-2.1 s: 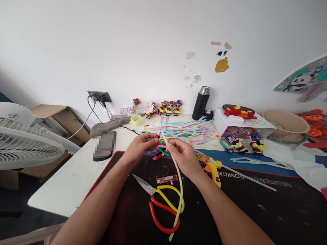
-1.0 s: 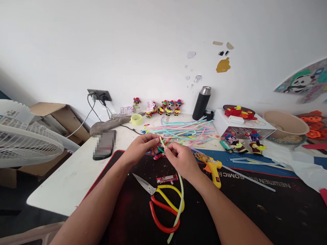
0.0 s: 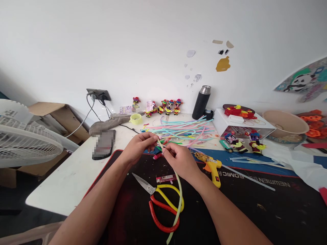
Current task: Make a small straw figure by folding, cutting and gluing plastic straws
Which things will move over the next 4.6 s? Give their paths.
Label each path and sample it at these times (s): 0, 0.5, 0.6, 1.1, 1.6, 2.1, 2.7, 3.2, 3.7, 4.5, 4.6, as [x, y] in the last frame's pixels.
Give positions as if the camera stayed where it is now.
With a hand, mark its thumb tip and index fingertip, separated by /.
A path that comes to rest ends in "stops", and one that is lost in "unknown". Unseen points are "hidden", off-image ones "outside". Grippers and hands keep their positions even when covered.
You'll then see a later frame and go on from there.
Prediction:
long pale green straw: [180, 187] [175, 191] [175, 191] [175, 191] [176, 191] [176, 192] [175, 191] stops
small folded straw figure piece: [157, 140] [162, 141] [162, 141] [163, 141] [163, 142] [163, 143] [161, 143] stops

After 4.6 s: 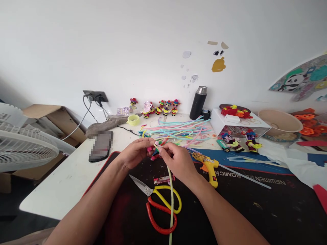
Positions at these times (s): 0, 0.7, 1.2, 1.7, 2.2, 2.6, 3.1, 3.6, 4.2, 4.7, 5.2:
long pale green straw: [172, 191] [173, 192] [172, 192] [172, 192] [172, 193] [171, 193] [170, 192] [166, 192] stops
left hand: [156, 143]/[155, 144] [159, 147]/[158, 149] [157, 148]/[157, 151] [158, 147]/[158, 151] [158, 147]/[158, 147] [159, 147]/[157, 146] [161, 145]/[159, 146] stops

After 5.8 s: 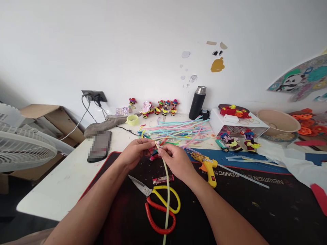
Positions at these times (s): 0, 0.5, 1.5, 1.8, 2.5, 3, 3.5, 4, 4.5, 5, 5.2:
left hand: [157, 143]/[156, 145] [157, 145]/[156, 147] [158, 147]/[158, 153] [158, 147]/[158, 153] [158, 149]/[157, 154] [158, 149]/[158, 155] [157, 150]/[156, 156] [156, 151]/[156, 157] [160, 152]/[160, 145] [159, 147]/[158, 145] [160, 147]/[158, 145]

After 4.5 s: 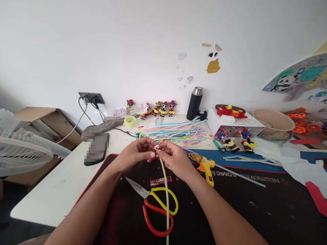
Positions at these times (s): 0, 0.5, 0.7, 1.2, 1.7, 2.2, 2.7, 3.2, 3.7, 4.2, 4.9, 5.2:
left hand: [157, 154]/[157, 146] [156, 148]/[155, 146] [157, 148]/[155, 147] [159, 149]/[157, 150] [159, 147]/[156, 149] [157, 147]/[155, 150] [158, 147]/[154, 153] [156, 148]/[154, 150] [158, 149]/[156, 151] [157, 148]/[154, 150] [156, 149]/[155, 150] [155, 146]/[153, 148]
right hand: [156, 150]/[156, 151] [155, 151]/[156, 154] [155, 151]/[155, 156] [156, 150]/[156, 155] [155, 150]/[157, 155] [154, 151]/[157, 157] [154, 153]/[158, 159] [155, 152]/[157, 157] stops

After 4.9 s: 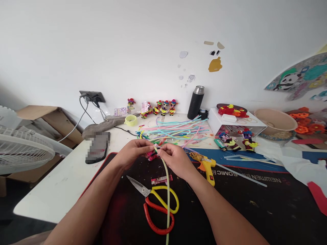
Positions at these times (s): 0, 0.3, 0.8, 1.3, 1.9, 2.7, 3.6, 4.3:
long pale green straw: [169, 193] [165, 192] [168, 193] [161, 192] [157, 180] [150, 182] [160, 156] [165, 164]
scissors with red and yellow handles: [154, 201] [154, 201] [154, 201] [154, 201] [154, 200] [156, 208] outside [159, 190]
small folded straw figure piece: [156, 146] [154, 143] [154, 146] [151, 144] [142, 134] [138, 132] [133, 129] [141, 132]
left hand: [157, 148]/[156, 149] [156, 145]/[154, 147] [155, 146]/[154, 148] [151, 144]/[152, 146] [143, 136]/[144, 137] [139, 134]/[141, 135] [136, 129]/[135, 131] [141, 135]/[143, 136]
right hand: [157, 150]/[159, 155] [155, 150]/[158, 155] [155, 153]/[159, 158] [152, 156]/[157, 161] [165, 206]/[159, 194] [162, 230]/[159, 216] outside/[157, 234] [160, 170]/[139, 181]

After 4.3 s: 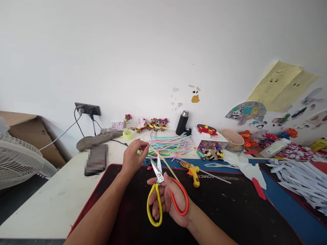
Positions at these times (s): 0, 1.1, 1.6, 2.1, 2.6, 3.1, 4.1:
long pale green straw: [168, 167] [184, 190] [185, 192] [181, 188] [176, 185] stops
scissors with red and yellow handles: [163, 187] [161, 177] [162, 177] [162, 177] [154, 178] [149, 198] [145, 205]
small folded straw figure piece: [148, 144] [157, 152] [157, 154] [156, 155] [151, 153] [146, 144] [154, 151]
left hand: [148, 146]/[149, 146] [156, 153]/[158, 154] [156, 155]/[158, 157] [155, 156]/[157, 157] [151, 154]/[151, 155] [148, 145]/[146, 146] [156, 149]/[153, 151]
right hand: [166, 170]/[147, 182] [164, 160]/[147, 171] [164, 160]/[149, 172] [156, 168]/[153, 175] [146, 172]/[145, 175] [141, 207]/[148, 202] [155, 151]/[154, 153]

